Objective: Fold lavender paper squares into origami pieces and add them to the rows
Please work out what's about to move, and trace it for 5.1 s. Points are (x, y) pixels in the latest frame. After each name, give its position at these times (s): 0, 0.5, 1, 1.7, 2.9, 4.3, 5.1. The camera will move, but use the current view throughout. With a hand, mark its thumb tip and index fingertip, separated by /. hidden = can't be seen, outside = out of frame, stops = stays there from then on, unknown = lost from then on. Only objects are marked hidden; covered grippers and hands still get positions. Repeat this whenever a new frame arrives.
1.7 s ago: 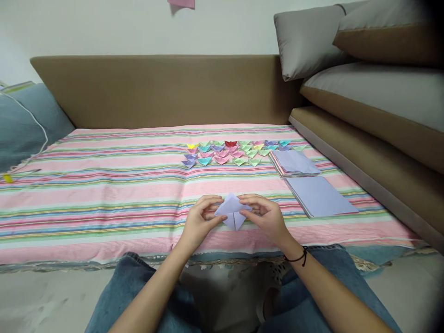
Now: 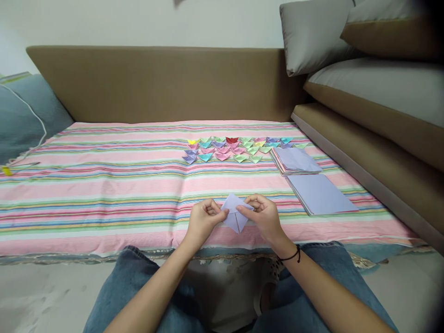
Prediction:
left hand: (231, 212)/(220, 216) (234, 210)/(215, 200) (232, 208)/(215, 197) (232, 210)/(215, 199) (223, 204)/(217, 192) (232, 211)/(226, 212) (231, 207)/(226, 199)
right hand: (238, 207)/(246, 205) (239, 205)/(251, 198) (238, 204)/(249, 196) (237, 211)/(248, 187) (249, 202)/(251, 188) (241, 204)/(239, 207) (240, 204)/(253, 194)

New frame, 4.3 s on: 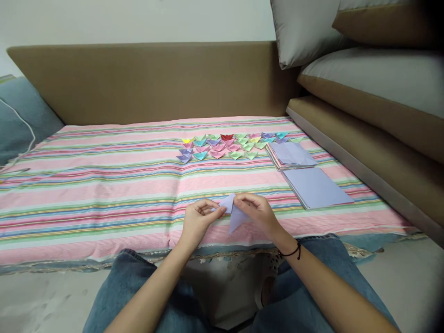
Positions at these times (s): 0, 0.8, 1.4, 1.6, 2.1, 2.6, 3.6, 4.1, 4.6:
folded lavender origami paper: (234, 212) (238, 211) (228, 195) (232, 191) (232, 172) (230, 167) (225, 166) (231, 168) (223, 166)
left hand: (227, 210)/(221, 211) (225, 206)/(221, 198) (220, 199)/(216, 195) (224, 197)/(221, 195) (229, 183)/(224, 187) (227, 177)/(219, 178) (217, 173)/(213, 174) (223, 174)/(218, 176) (216, 174)/(211, 174)
right hand: (235, 202)/(233, 205) (235, 203)/(248, 192) (228, 206)/(225, 199) (227, 198)/(228, 196) (232, 179)/(232, 183) (228, 175)/(228, 176) (227, 174)/(225, 180) (232, 171)/(231, 177) (227, 175)/(225, 177)

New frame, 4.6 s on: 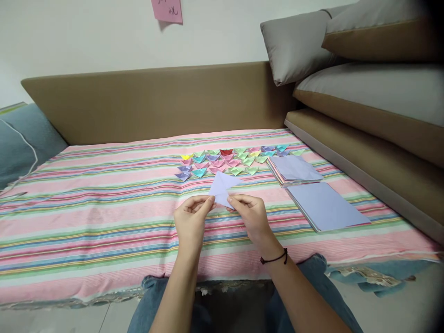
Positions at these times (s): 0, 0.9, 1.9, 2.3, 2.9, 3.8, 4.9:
folded lavender origami paper: (223, 189) (212, 186) (214, 202) (213, 203) (211, 201) (222, 194) (221, 198)
left hand: (216, 198)/(211, 197) (203, 196)/(184, 203) (222, 203)/(199, 194) (221, 202)/(199, 193) (219, 201)/(193, 195) (205, 196)/(200, 185) (217, 202)/(209, 203)
right hand: (227, 198)/(226, 201) (224, 201)/(225, 207) (225, 205)/(225, 207) (224, 205)/(224, 205) (227, 202)/(220, 201) (233, 198)/(233, 195) (225, 205)/(224, 203)

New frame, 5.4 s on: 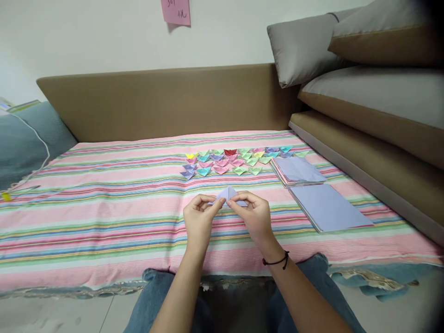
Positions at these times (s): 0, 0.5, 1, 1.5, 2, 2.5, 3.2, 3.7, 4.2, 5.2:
left hand: (225, 200)/(217, 201) (225, 200)/(218, 201) (224, 200)/(216, 202) (231, 202)/(213, 190) (231, 202)/(214, 190) (229, 202)/(212, 189) (228, 202)/(210, 194) (225, 204)/(210, 192) stops
right hand: (229, 201)/(231, 201) (228, 201)/(230, 200) (228, 201)/(233, 199) (233, 198)/(246, 191) stops

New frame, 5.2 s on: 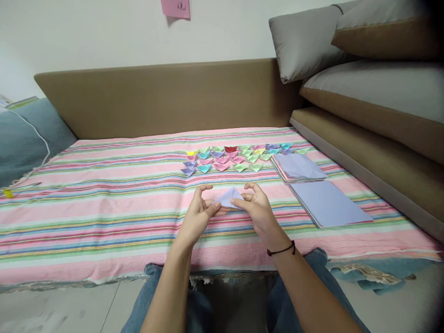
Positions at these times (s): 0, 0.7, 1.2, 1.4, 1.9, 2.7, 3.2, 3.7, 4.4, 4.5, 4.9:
folded lavender origami paper: (230, 198) (224, 205) (224, 196) (223, 197) (225, 194) (231, 194) (225, 198) stops
left hand: (227, 201)/(214, 188) (223, 199)/(209, 189) (220, 196)/(207, 192) (220, 196)/(209, 194) (232, 203)/(224, 196) (226, 199)/(227, 189) (225, 204)/(222, 188) (226, 203)/(229, 193) (224, 199)/(222, 196) (224, 199)/(221, 197) (224, 199)/(218, 194)
right hand: (232, 199)/(246, 189) (225, 206)/(236, 189) (232, 192)/(230, 192) (231, 194)/(226, 194) (233, 194)/(230, 193) (232, 195)/(233, 189) (234, 200)/(225, 194) (238, 198)/(227, 191) (230, 200)/(237, 184) (229, 200)/(235, 185) (225, 204)/(227, 198)

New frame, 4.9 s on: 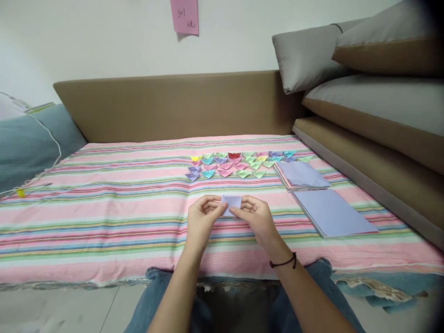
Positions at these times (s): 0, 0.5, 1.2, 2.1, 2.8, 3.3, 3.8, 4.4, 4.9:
folded lavender origami paper: (231, 205) (230, 204) (231, 206) (230, 202) (231, 196) (233, 209) (233, 206) (230, 213) (235, 216)
left hand: (229, 204)/(223, 199) (226, 201)/(225, 202) (227, 202)/(225, 203) (223, 201)/(223, 202) (230, 203)/(224, 203) (236, 210)/(233, 208) (233, 206)/(225, 202) (231, 205)/(228, 210) (233, 206)/(229, 205)
right hand: (230, 209)/(232, 204) (236, 203)/(238, 200) (235, 206)/(237, 201) (229, 210)/(231, 197) (235, 202)/(244, 191) (235, 208)/(237, 207) (235, 203)/(241, 196) (233, 212)/(234, 203) (239, 207)/(248, 196)

